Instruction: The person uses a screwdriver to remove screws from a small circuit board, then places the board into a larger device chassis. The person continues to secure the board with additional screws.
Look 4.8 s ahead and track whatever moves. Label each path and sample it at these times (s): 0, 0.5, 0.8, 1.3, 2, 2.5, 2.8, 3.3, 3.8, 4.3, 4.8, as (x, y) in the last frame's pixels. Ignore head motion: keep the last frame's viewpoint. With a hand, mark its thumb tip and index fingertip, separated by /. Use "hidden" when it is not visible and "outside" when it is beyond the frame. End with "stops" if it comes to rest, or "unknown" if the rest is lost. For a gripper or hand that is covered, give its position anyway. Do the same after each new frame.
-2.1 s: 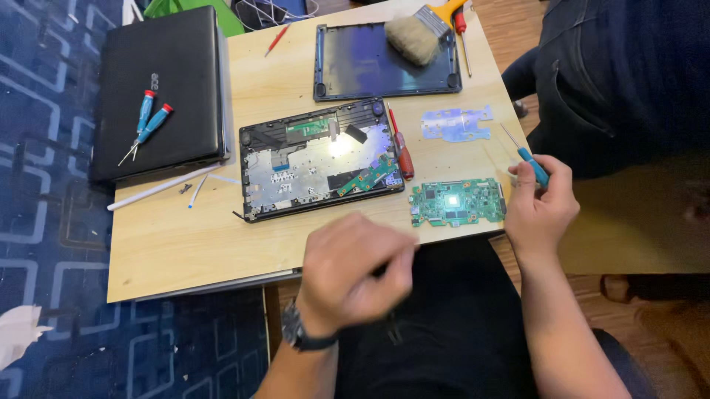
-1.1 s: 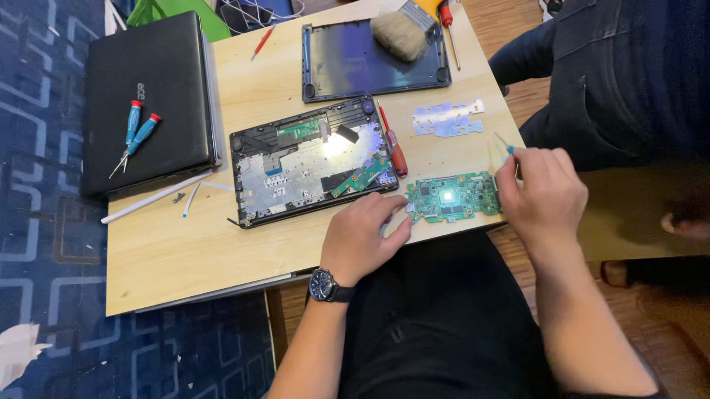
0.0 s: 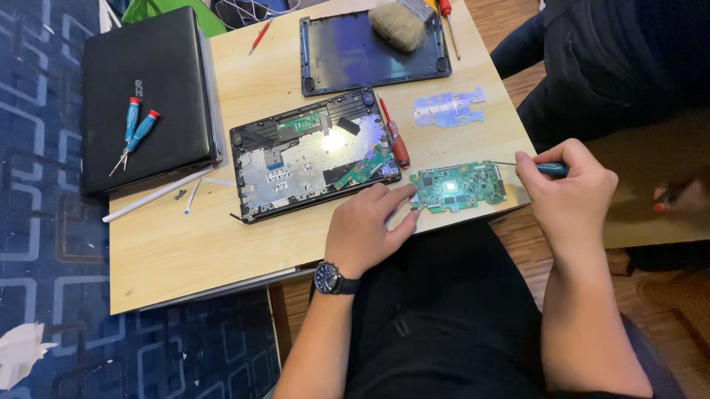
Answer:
teal precision screwdriver with red cap: (544, 167) (539, 178) (526, 137) (531, 127) (547, 128) (564, 133) (561, 133) (551, 134) (548, 134) (534, 133) (515, 132)
silver metal shield plate: (448, 109) (448, 109) (448, 109) (448, 109) (475, 99) (472, 180) (471, 183) stops
left hand: (414, 213)/(414, 191) (416, 211)/(415, 191) (417, 211)/(416, 193) (432, 142)/(424, 104) (460, 117)/(466, 90) (468, 211)/(464, 157) (474, 214)/(463, 162) (475, 215)/(460, 165) (479, 212)/(470, 167) (469, 205)/(464, 175) (465, 212)/(460, 178)
right hand: (523, 154)/(534, 167) (512, 166)/(527, 181) (528, 138)/(525, 129) (531, 137)/(535, 121) (546, 143)/(555, 125) (564, 147)/(571, 130) (565, 148)/(570, 131) (550, 146)/(555, 130) (548, 147)/(553, 130) (538, 144)/(538, 127) (500, 162)/(508, 133)

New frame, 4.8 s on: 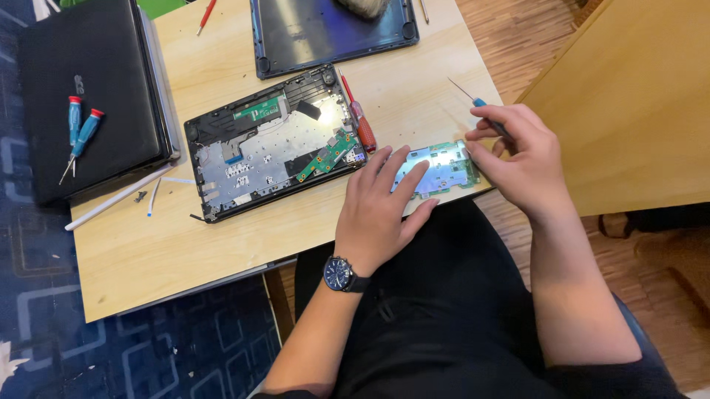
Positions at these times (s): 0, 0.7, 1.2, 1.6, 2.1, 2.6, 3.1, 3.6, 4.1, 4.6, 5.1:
teal precision screwdriver with red cap: (484, 107) (469, 122) (466, 125) (470, 122) (467, 102) (461, 109) (461, 109) (447, 154) (407, 136) (434, 169) (418, 201)
silver metal shield plate: (435, 171) (430, 171) (426, 172) (419, 172) (413, 170) (411, 172) (410, 173) (405, 174) (392, 179) stops
green laptop motherboard: (437, 173) (434, 173) (430, 174) (424, 175) (420, 172) (418, 174) (416, 174) (409, 176) (394, 181) stops
left hand: (433, 200)/(425, 164) (433, 193)/(415, 152) (432, 193)/(409, 151) (392, 202)/(377, 171) (389, 199)/(390, 184) (386, 198)/(388, 180) (386, 200)/(387, 181) (387, 202)/(381, 176) (386, 201)/(381, 177) (350, 186)/(346, 166) (356, 197)/(356, 192)
right hand: (470, 142)/(475, 110) (460, 148)/(461, 133) (460, 149)/(458, 136) (457, 150)/(460, 133) (424, 168)/(461, 100) (426, 170)/(452, 107) (427, 169)/(452, 106) (429, 157)/(434, 139) (401, 138)/(394, 123) (423, 175)/(421, 160) (412, 209)/(407, 193)

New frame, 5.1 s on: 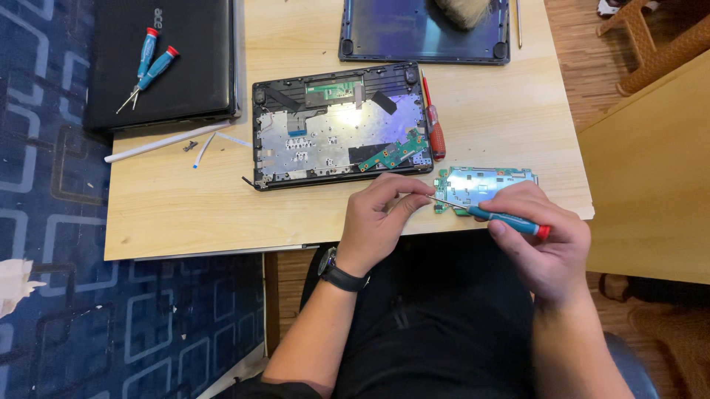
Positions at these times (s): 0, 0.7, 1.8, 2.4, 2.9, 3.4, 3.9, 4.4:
teal precision screwdriver with red cap: (497, 217) (499, 221) (503, 221) (512, 213) (511, 204) (534, 191) (517, 185) (513, 187)
left hand: (428, 198)/(430, 193) (433, 203)/(432, 196) (436, 208)/(435, 201) (440, 212)/(442, 207) (444, 214)/(444, 205) (456, 218)/(452, 190) stops
right hand: (490, 224)/(485, 206) (492, 218)/(489, 214) (497, 216)/(495, 215) (499, 210)/(521, 201) (510, 199)/(511, 197) (536, 186)/(533, 187) (516, 185)/(511, 185) (508, 186)/(506, 186)

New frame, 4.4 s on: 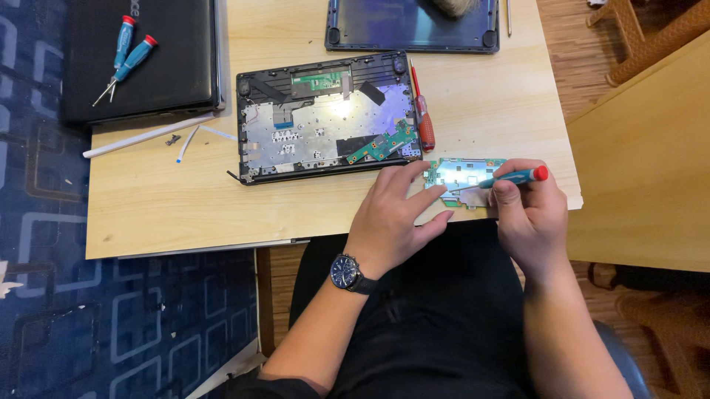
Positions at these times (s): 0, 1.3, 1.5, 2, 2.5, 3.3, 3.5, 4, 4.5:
teal precision screwdriver with red cap: (504, 180) (482, 181) (466, 185) (468, 182) (481, 175) (562, 128) (587, 119) (583, 120) (602, 156)
silver metal shield plate: (470, 180) (455, 182) (458, 182) (458, 182) (460, 181) (475, 178) stops
green laptop motherboard: (470, 182) (452, 184) (455, 185) (454, 184) (458, 183) (478, 180) stops
left hand: (446, 209)/(442, 186) (447, 211)/(441, 189) (449, 211)/(445, 188) (448, 212)/(442, 190) (447, 211)/(443, 189) (456, 205)/(439, 196) (454, 193)/(443, 176) (430, 141)/(433, 148) (466, 139)/(466, 149)
right hand: (498, 179)/(496, 178) (465, 180)/(481, 179) (476, 180)/(465, 156) (472, 171)/(476, 157) (469, 175)/(471, 140) (593, 111)/(574, 111) (620, 113)/(602, 116) (614, 109)/(598, 114) (601, 138)/(605, 153)

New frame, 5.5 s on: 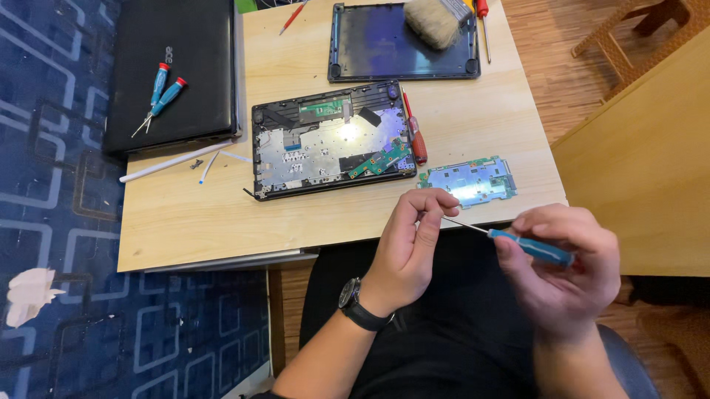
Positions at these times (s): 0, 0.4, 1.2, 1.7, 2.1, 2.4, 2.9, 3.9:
teal precision screwdriver with red cap: (521, 242) (525, 238) (561, 193) (562, 190) (557, 190) (541, 194) (530, 190) (523, 184)
left hand: (433, 215)/(445, 213) (435, 216)/(448, 214) (488, 220)/(489, 188) (488, 225)/(487, 190) (487, 226)/(487, 190) (487, 227)/(487, 190) (484, 225)/(486, 189) (481, 227)/(485, 189)
right hand: (501, 239)/(547, 231) (510, 234)/(557, 215) (540, 184)/(555, 162) (545, 179)/(557, 160) (536, 180)/(549, 161) (518, 185)/(530, 163) (543, 189)/(531, 154) (540, 176)/(529, 155)

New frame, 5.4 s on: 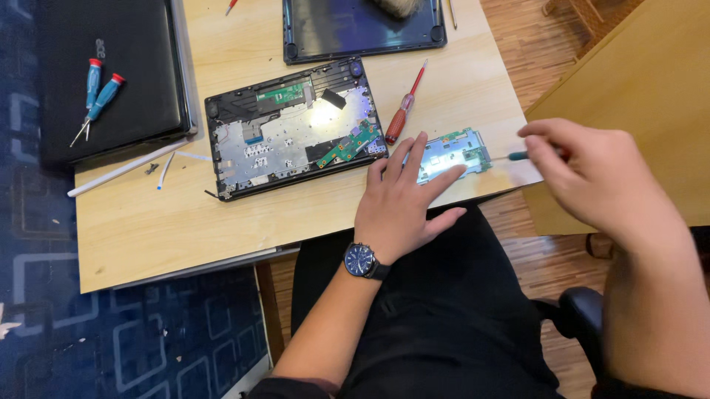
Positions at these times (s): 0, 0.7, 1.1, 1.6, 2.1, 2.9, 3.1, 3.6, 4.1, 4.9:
teal precision screwdriver with red cap: (519, 155) (513, 123) (495, 128) (510, 122) (510, 125) (512, 128) (532, 146) (514, 237) (514, 244) (512, 220)
large red-handled screwdriver with red shaft: (405, 106) (419, 79) (140, 51) (122, 86) stops
left hand: (462, 209)/(460, 168) (399, 99)/(409, 99) (145, 62)/(137, 71) (298, 84)/(306, 74) (424, 132)/(420, 130) (420, 115)/(417, 125) (425, 162)/(418, 160) (416, 229)/(373, 208) (413, 238)/(375, 219) (433, 245)/(413, 234)
right hand: (535, 146)/(523, 140) (537, 125)/(524, 120) (516, 133)/(508, 124) (528, 126)/(518, 123) (527, 129)/(518, 125) (531, 132)/(522, 127) (563, 148)/(543, 150) (503, 231)/(520, 229) (504, 241)/(519, 237) (510, 216)/(541, 202)

